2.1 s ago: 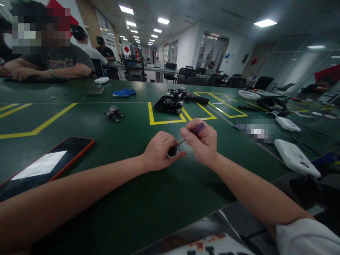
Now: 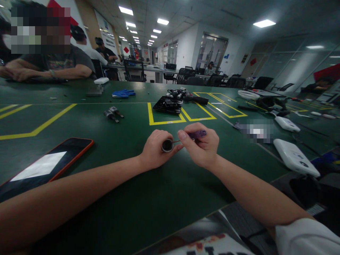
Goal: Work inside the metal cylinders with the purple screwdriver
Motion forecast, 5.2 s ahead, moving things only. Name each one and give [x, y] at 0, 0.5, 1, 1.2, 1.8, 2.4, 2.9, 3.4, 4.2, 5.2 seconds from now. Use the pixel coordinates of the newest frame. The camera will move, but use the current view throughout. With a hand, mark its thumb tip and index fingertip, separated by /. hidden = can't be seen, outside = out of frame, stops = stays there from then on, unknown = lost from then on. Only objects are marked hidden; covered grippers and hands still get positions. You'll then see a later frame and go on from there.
purple screwdriver: [190, 137] [192, 137] [191, 137] [191, 137] [185, 131] stops
metal cylinder: [167, 145] [168, 146] [168, 146] [168, 146] [162, 136] [164, 139] stops
left hand: [181, 146]/[172, 144] [182, 148]/[173, 144] [182, 147]/[173, 144] [182, 147]/[173, 144] [173, 136]/[168, 135] [175, 139]/[167, 133] [178, 140]/[171, 139] stops
right hand: [180, 134]/[184, 140] [183, 133]/[185, 140] [182, 133]/[185, 139] [182, 134]/[184, 139] [174, 130]/[182, 134] [175, 127]/[182, 131] [177, 128]/[183, 134] [178, 125]/[184, 130] [178, 125]/[184, 131] [177, 128]/[183, 134]

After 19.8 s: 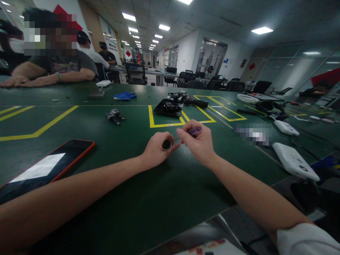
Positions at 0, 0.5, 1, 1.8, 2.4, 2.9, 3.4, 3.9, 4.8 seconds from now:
purple screwdriver: [188, 135] [188, 135] [192, 135] [195, 137] [199, 127] [203, 129] [200, 125] [196, 124] [190, 133]
metal cylinder: [167, 145] [167, 145] [167, 145] [154, 121] [154, 112] stops
metal cylinder: [113, 118] [113, 118] [113, 118] [113, 118] [113, 118] [125, 116] [138, 113] [151, 110] [169, 135]
left hand: [180, 145]/[172, 144] [180, 145]/[172, 144] [180, 145]/[173, 144] [160, 122]/[156, 120] [156, 112]/[152, 109] [108, 109]/[100, 109] unknown
right hand: [177, 131]/[184, 137] [179, 131]/[184, 137] [184, 128]/[190, 136] [187, 131]/[191, 138] [195, 121]/[197, 126] [197, 123]/[200, 128] [195, 118]/[199, 124] [195, 113]/[191, 113] [185, 134]/[185, 136]

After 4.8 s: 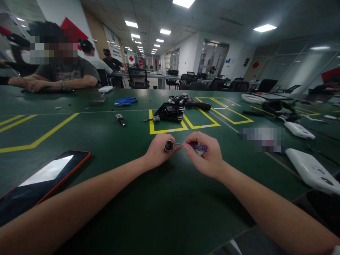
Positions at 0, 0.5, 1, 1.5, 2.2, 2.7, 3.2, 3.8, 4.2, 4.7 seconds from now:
metal cylinder: [169, 145] [171, 149] [171, 149] [171, 150] [173, 152] stops
left hand: [180, 147]/[174, 147] [181, 149]/[175, 150] [182, 149]/[175, 149] [184, 152]/[176, 149] [184, 153]/[177, 152] stops
right hand: [185, 148]/[186, 150] [185, 145]/[187, 151] [186, 145]/[188, 150] [189, 136]/[193, 142] [190, 136]/[193, 142] [188, 144]/[192, 150] [190, 137]/[194, 143] [191, 141]/[194, 147] [191, 141]/[193, 147] [191, 138]/[194, 144]

